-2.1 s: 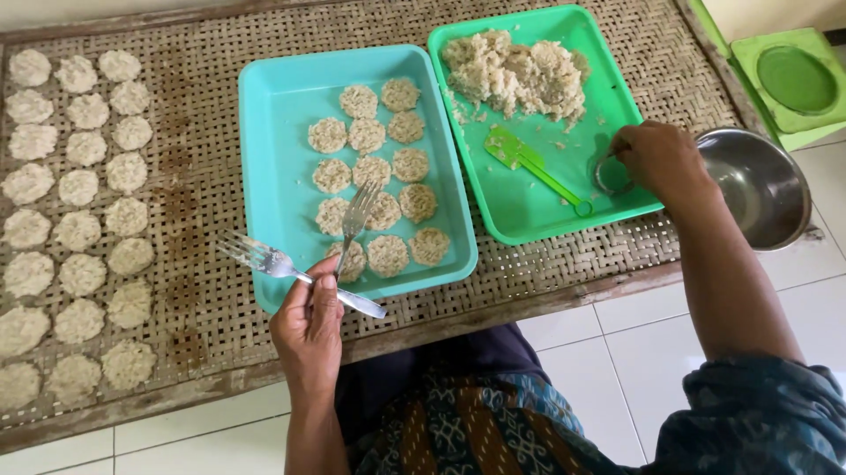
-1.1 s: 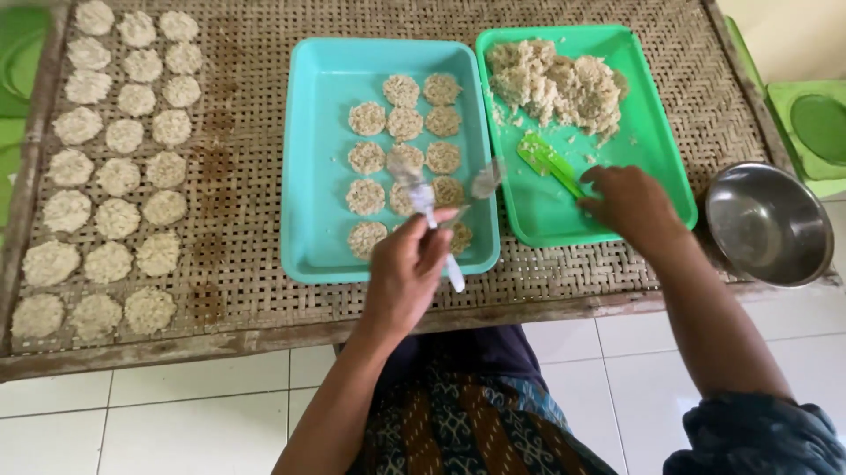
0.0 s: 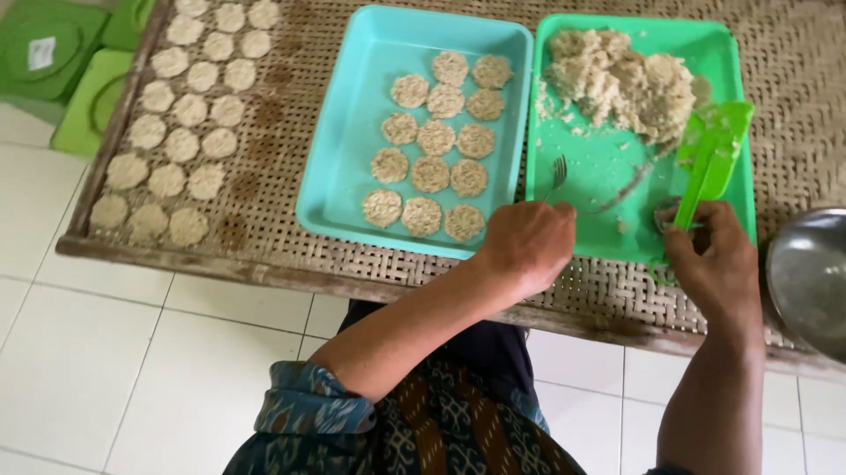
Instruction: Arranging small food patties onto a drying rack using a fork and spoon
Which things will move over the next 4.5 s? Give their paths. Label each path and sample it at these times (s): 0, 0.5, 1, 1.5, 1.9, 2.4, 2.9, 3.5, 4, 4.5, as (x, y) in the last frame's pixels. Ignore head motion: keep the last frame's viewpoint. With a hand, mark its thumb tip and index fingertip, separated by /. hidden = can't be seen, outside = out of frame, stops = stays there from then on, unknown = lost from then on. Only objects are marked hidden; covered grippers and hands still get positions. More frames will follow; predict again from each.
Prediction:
green plastic spatula: (701, 178) (665, 178) (445, 220) (356, 241) (328, 288) (392, 125) (354, 185) (337, 193) (332, 222) (317, 226)
large shiny metal fork: (601, 208) (585, 205) (330, 238) (244, 273) (210, 282) (137, 250) (208, 252) (220, 275) (209, 271) (204, 275)
small dull metal fork: (558, 191) (506, 203) (393, 219) (240, 240) (240, 240) (240, 240) hidden hidden hidden hidden
light blue plastic tray: (420, 129) (420, 129) (420, 129) (408, 132) (378, 158) (311, 172) (291, 151) stops
left hand: (552, 230)/(544, 235) (556, 220)/(550, 212) (330, 275)/(342, 265) (255, 313)/(269, 287) (212, 314)/(240, 285) (145, 263)/(168, 241) (201, 274)/(219, 252) (203, 299)/(205, 282) (192, 297)/(195, 278) (188, 301)/(191, 282)
right hand: (674, 235)/(678, 221) (643, 228)/(649, 196) (424, 230)/(418, 223) (373, 250)/(373, 243) (342, 301)/(334, 276) (423, 158)/(408, 114) (388, 186)/(366, 168) (386, 180)/(352, 179) (388, 222)/(350, 212) (376, 223)/(339, 213)

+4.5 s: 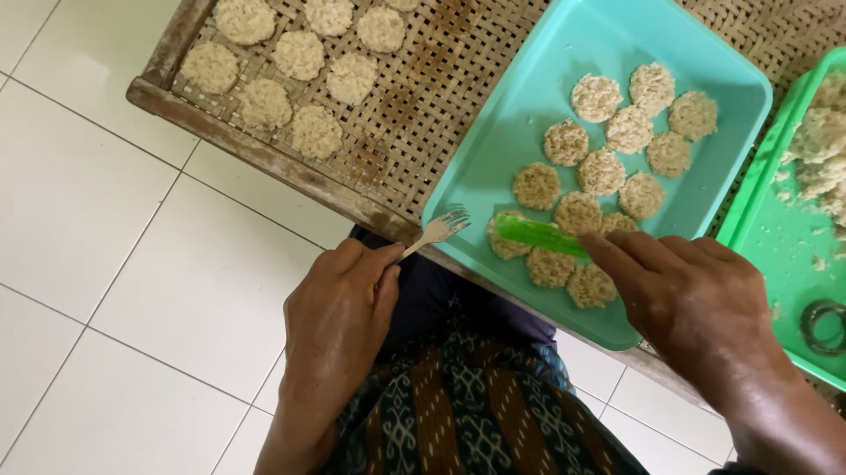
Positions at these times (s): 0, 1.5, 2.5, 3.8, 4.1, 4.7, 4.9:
green plastic spatula: (558, 241) (584, 236) (581, 234) (539, 217) (547, 206) (577, 235) (576, 234)
large shiny metal fork: (412, 248) (430, 257) (433, 259) (423, 263) (424, 264) (426, 260) (421, 256)
left hand: (390, 274)/(395, 250) (408, 279)/(412, 255) (415, 278)/(419, 257) (404, 285)/(407, 259) (406, 286)/(411, 261) (406, 281)/(409, 258) (403, 276)/(407, 252)
right hand: (630, 270)/(590, 238) (650, 257)/(608, 230) (642, 240)/(607, 225) (604, 238)/(557, 200) (609, 229)/(561, 191) (629, 241)/(598, 221) (634, 241)/(605, 218)

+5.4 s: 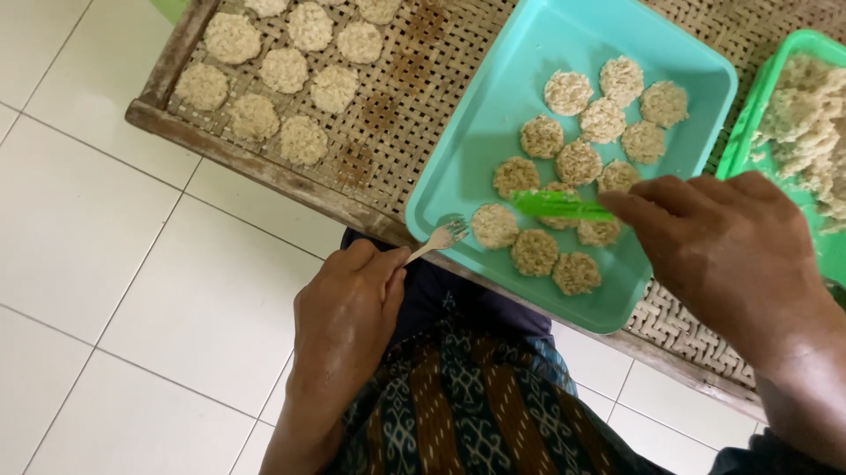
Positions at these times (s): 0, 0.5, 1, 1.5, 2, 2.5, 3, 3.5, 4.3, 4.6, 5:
green plastic spatula: (579, 208) (568, 213) (558, 217) (635, 191) (728, 187) (797, 202) (733, 184) (768, 217) (773, 191) (768, 208) (780, 179)
large shiny metal fork: (415, 255) (415, 253) (413, 252) (484, 192) (779, 219) (803, 235) outside (797, 222) (799, 235) outside outside
left hand: (396, 275)/(400, 251) (397, 275)/(401, 251) (394, 274)/(400, 250) (455, 241)/(472, 202) (746, 253)/(715, 254) (787, 243)/(755, 262) (717, 223)/(704, 246) (725, 253)/(704, 262) (740, 224)/(730, 245) (732, 226)/(723, 245) (746, 202)/(729, 206)
right hand: (644, 211)/(609, 192) (636, 231)/(588, 215) (634, 249)/(573, 224) (648, 240)/(670, 216) (719, 264)/(738, 242) (794, 297)/(798, 270) outside (788, 257)/(803, 238) (793, 258)/(801, 249) outside outside

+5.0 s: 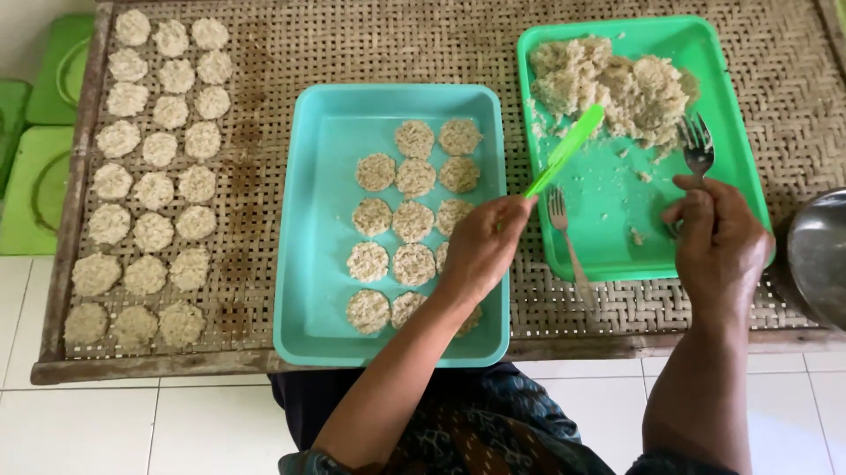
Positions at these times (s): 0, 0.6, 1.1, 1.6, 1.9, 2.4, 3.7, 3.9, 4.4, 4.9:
green plastic spatula: (547, 174) (553, 181) (563, 197) (567, 204) (566, 198) (577, 171) (477, 189) (474, 191) (501, 192) (550, 164)
large shiny metal fork: (699, 177) (604, 199) (636, 188) (648, 161) (646, 174) (616, 216) (702, 165) (679, 149) (689, 98) (629, 188)
left hand: (527, 207)/(537, 207) (548, 220)/(545, 206) (555, 228)/(558, 222) (553, 238)/(553, 214) (547, 230)/(547, 193) (554, 208)/(553, 172) (462, 237)/(460, 201) (460, 239)/(459, 203) (489, 232)/(483, 199) (540, 199)/(538, 175)
right hand: (703, 196)/(687, 182) (607, 214)/(596, 208) (644, 200)/(634, 201) (649, 184)/(640, 174) (658, 176)/(637, 192) (634, 224)/(610, 236) (713, 185)/(702, 172) (687, 163)/(677, 151) (693, 111)/(676, 110) (636, 207)/(623, 196)

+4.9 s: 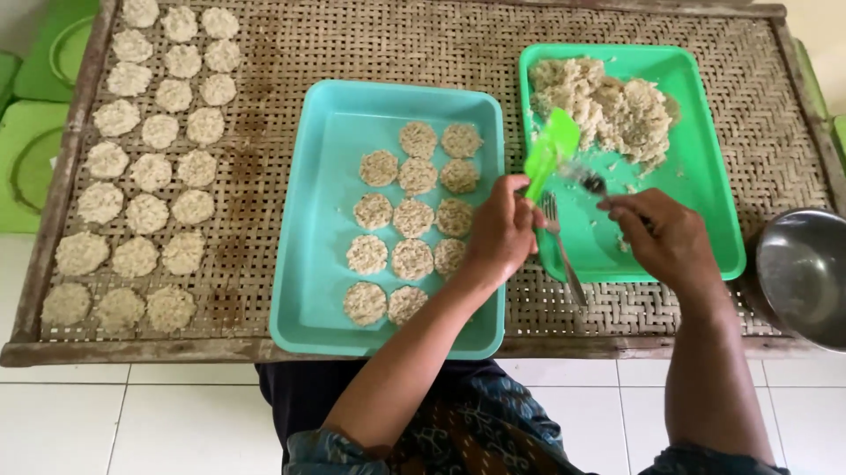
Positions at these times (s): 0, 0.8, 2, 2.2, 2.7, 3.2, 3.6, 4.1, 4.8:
green plastic spatula: (541, 172) (520, 165) (422, 179) (358, 216) (406, 213) (425, 290) (393, 321) (387, 316) (348, 313)
large shiny metal fork: (611, 198) hidden (407, 167) (305, 215) (259, 290) (268, 344) (243, 359) (233, 364) (232, 373)
left hand: (530, 204)/(528, 182) (510, 198)/(508, 182) (401, 217)/(430, 220) (353, 276)/(351, 237) (255, 350)/(274, 307) (242, 396)/(253, 368) (219, 400)/(230, 383) (205, 411)/(221, 384) (219, 419)/(220, 397)
right hand: (617, 215)/(606, 205) (694, 127)/(696, 136) (464, 241)/(460, 229) (400, 260)/(392, 225) (416, 218)/(388, 233) (467, 294)/(439, 281) (452, 326)/(393, 307) (431, 318)/(386, 304) (393, 313)/(348, 299)

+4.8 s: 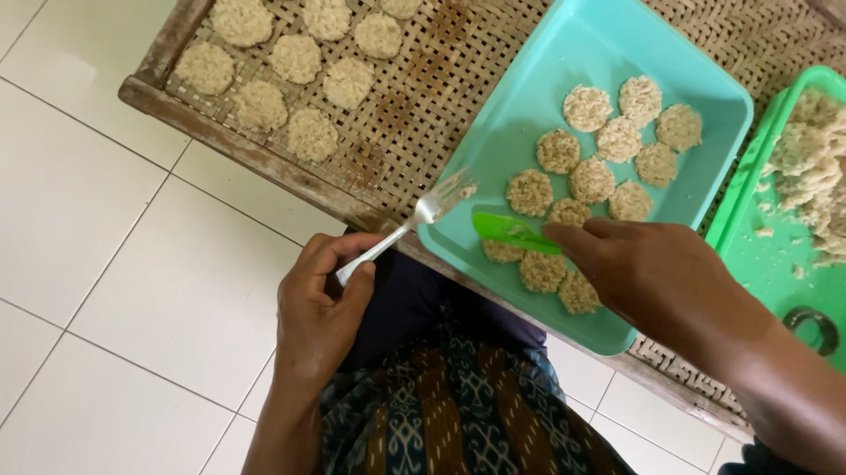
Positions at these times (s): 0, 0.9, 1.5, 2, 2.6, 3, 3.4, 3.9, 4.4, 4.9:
green plastic spatula: (534, 237) (595, 247) (566, 252) (568, 253) (570, 233) (573, 222) (574, 216) (531, 213) (576, 199) (571, 205)
large shiny metal fork: (400, 231) (425, 238) (424, 236) (416, 230) (419, 228) (427, 230) (438, 229) (408, 231) (419, 238) (425, 246)
round rice patty: (502, 244) (502, 244) (502, 244) (502, 244) (495, 229) stops
left hand: (370, 269)/(378, 248) (391, 267)/(406, 240) (396, 261)/(410, 236) (393, 255)/(404, 235) (396, 253)/(407, 234) (402, 252)/(415, 232) (414, 247)/(428, 236) (383, 253)/(397, 232) (391, 265)/(405, 239) (398, 269)/(410, 247)
right hand: (589, 264)/(544, 224) (639, 276)/(610, 239) (592, 286)/(589, 271) (605, 286)/(580, 255) (614, 260)/(576, 235) (601, 248)/(589, 225) (646, 258)/(584, 218) (629, 245)/(550, 205) (654, 214)/(598, 176) (621, 213)/(585, 183)

